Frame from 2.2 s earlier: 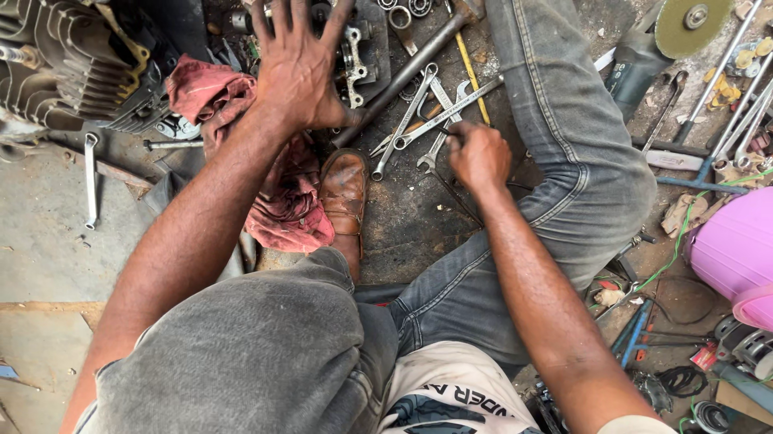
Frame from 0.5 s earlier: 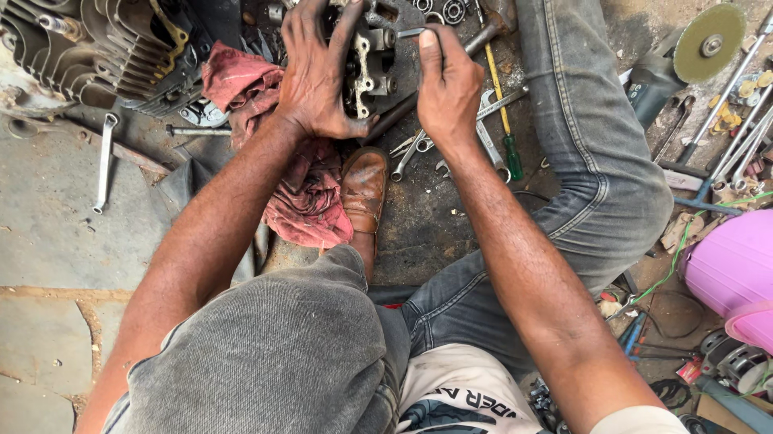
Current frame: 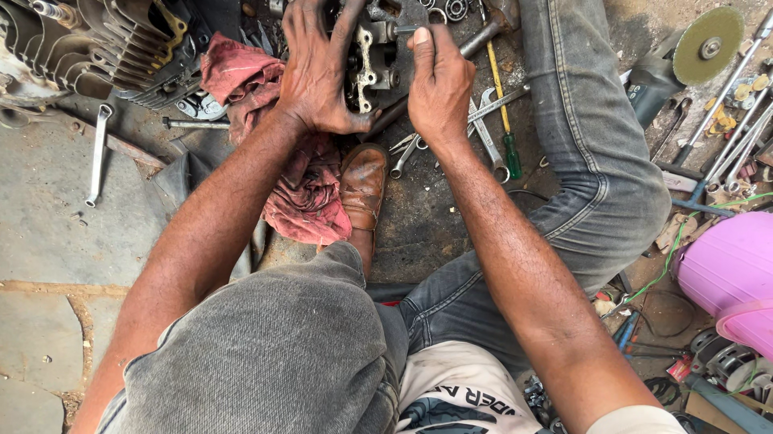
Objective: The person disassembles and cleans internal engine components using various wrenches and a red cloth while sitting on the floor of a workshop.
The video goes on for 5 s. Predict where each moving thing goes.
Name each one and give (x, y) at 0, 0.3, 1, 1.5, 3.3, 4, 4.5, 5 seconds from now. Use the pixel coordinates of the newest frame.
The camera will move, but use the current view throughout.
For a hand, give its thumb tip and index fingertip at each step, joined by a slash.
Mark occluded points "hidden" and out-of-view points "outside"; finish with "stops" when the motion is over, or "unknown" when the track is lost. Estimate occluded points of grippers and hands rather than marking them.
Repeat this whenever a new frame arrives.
dark L-shaped hex key: (408, 29) (409, 29) hidden hidden (422, 32) (434, 59) (437, 69) (437, 69)
long silver ring wrench: (481, 112) (481, 112) (481, 112) (481, 112) (481, 112) (481, 112) (481, 112) (457, 129)
metal cylinder head with open valve housing: (358, 58) (360, 57) (361, 55) (362, 53) (375, 55) (375, 49) (378, 54) (358, 56)
left hand: (377, 123)/outside (376, 115)/(355, 1) (370, 106)/outside (374, 102)/outside (373, 112)/(371, 7) (376, 112)/outside (397, 128)/outside (346, 106)/(297, 31)
right hand: (424, 35)/(413, 48) (423, 30)/(416, 21) (412, 11)/(408, 2) (408, 3)/(419, 30) (434, 33)/(430, 52) (446, 40)/(435, 46) (447, 130)/(443, 142) (444, 136)/(442, 140)

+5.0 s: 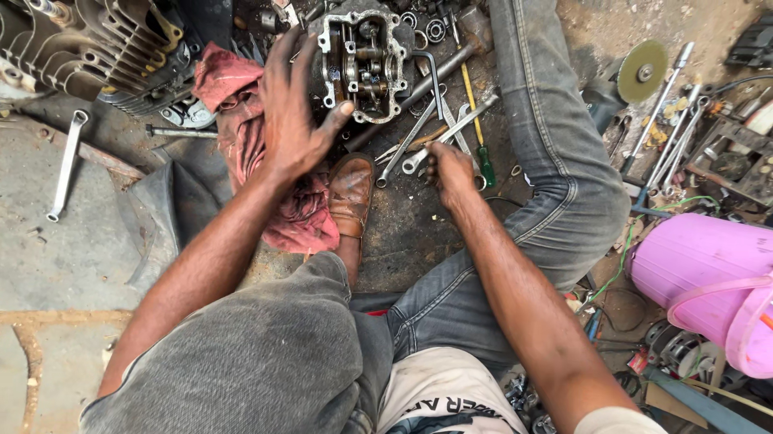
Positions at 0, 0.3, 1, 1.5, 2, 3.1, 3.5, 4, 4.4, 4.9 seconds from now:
long silver ring wrench: (452, 131) (424, 168) (360, 80) (326, 69) (279, 83) (304, 44) (284, 28) (277, 16) (283, 27) (233, 32)
metal cylinder head with open valve housing: (362, 66) (362, 66) (348, 67) (352, 65) (351, 65) (366, 48) (365, 46) stops
left hand: (354, 106)/(309, 36) (343, 111)/(291, 39) (346, 143)/(287, 23) (351, 137)/(290, 21) (350, 128)/(298, 25) (373, 93)/(346, 28) (370, 92)/(347, 27) (366, 88)/(343, 24) (364, 87)/(340, 25) (360, 91)/(339, 22)
right hand: (431, 145)/(429, 150) (446, 191)/(437, 192) (466, 91)/(456, 60) (446, 69)/(437, 36) (425, 116)/(421, 78) (439, 70)/(430, 40) (425, 49)/(434, 38) (386, 19)/outside (388, 24)/(416, 9) (380, 60)/(394, 35)

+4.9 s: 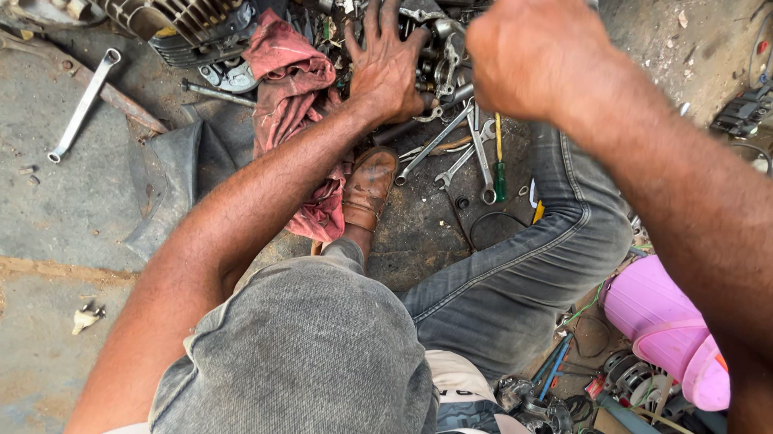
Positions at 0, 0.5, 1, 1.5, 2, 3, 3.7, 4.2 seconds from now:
long silver ring wrench: (459, 30) (464, 26) (475, 26) (454, 25) hidden hidden (424, 89) (450, 84)
left hand: (421, 105)/(421, 40) (427, 105)/(428, 33) (425, 85)/(437, 51) (442, 100)/(438, 71) (440, 102)/(440, 67) (431, 101)/(431, 76) (410, 110)/(425, 85) (411, 110)/(420, 97)
right hand: (490, 84)/(504, 66) (511, 56)/(514, 48) (520, 57)/(520, 41) (507, 53)/(507, 50) (484, 65)/(483, 53) (495, 59)/(497, 57) (374, 135)/(387, 112) (410, 121)/(402, 97)

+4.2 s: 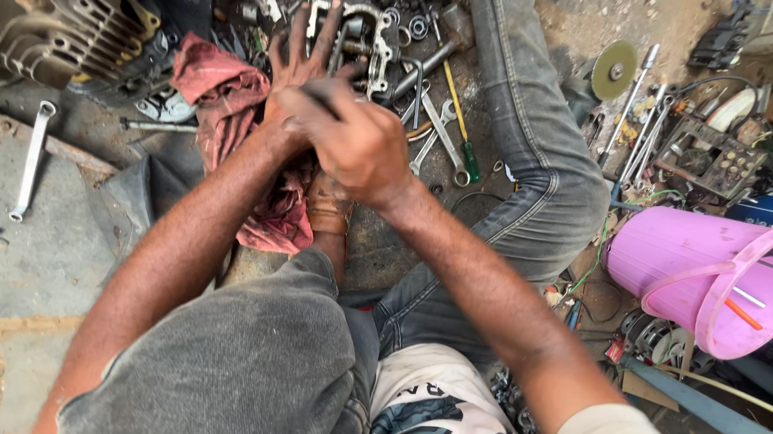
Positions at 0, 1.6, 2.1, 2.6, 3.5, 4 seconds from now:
long silver ring wrench: (335, 58) outside outside outside hidden hidden
metal cylinder head with open valve housing: (349, 48) (347, 58) (344, 67) (347, 78) (347, 20) (347, 50)
left hand: (352, 90)/(359, 73) (358, 95)/(358, 58) (357, 96)/(359, 57) (345, 98)/(357, 53) (341, 80)/(343, 40) (358, 91)/(360, 58)
right hand: (307, 107)/(281, 84) (311, 4)/(305, 11) (299, 11)/outside (306, 16)/(293, 2) (314, 67)/(315, 27) (354, 1)/outside

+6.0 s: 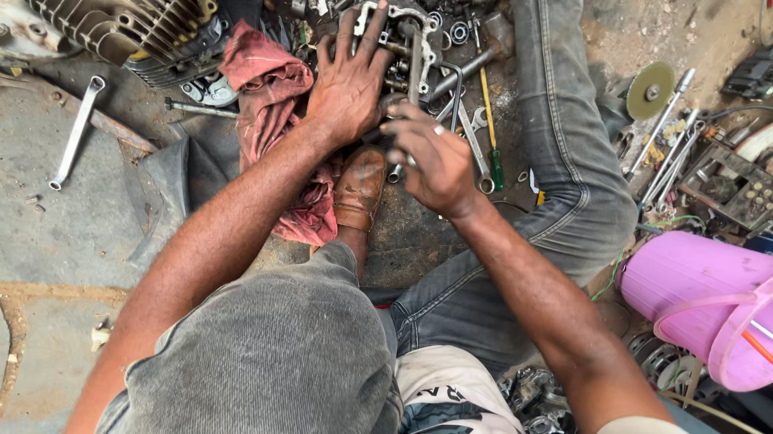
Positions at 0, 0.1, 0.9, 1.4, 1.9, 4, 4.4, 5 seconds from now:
long silver ring wrench: (414, 87) (428, 80) (434, 76) (420, 66) (412, 83) hidden hidden hidden
metal cylinder head with open valve housing: (394, 57) (399, 61) (393, 61) (394, 60) (390, 56) (405, 92) stops
left hand: (393, 96)/(378, 67) (393, 96)/(377, 71) (396, 105)/(403, 33) (397, 104)/(403, 30) (398, 100)/(399, 44) unknown
right hand: (396, 137)/(403, 129) (408, 142)/(416, 133) (439, 122)/(442, 113) (420, 101)/(422, 100) (417, 134)/(414, 133) (469, 53)/(475, 50) (454, 70)/(451, 86) (453, 66)/(444, 85)

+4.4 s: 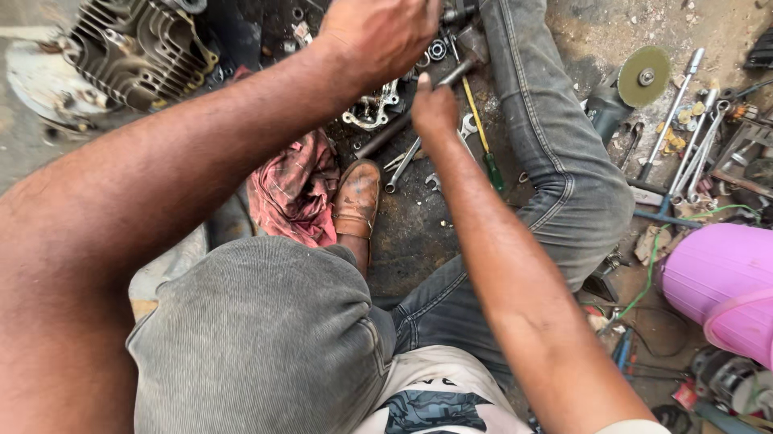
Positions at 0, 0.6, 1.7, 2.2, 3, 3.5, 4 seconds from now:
slim silver ring wrench: (407, 158) (407, 158) (405, 151) (444, 153) (464, 154) (435, 131) (434, 143)
left hand: (415, 13)/outside (386, 65)/(378, 56) (375, 21)/(373, 19) (366, 50)/(374, 38) (335, 79)/(349, 50) (347, 92)/(354, 59) (342, 77)/(349, 41)
right hand: (425, 75)/(429, 92) (422, 72)/(420, 92) (386, 165)/(402, 169) (438, 162)/(446, 167) (488, 167)/(478, 150) (459, 148)/(468, 142) (437, 152)/(427, 153)

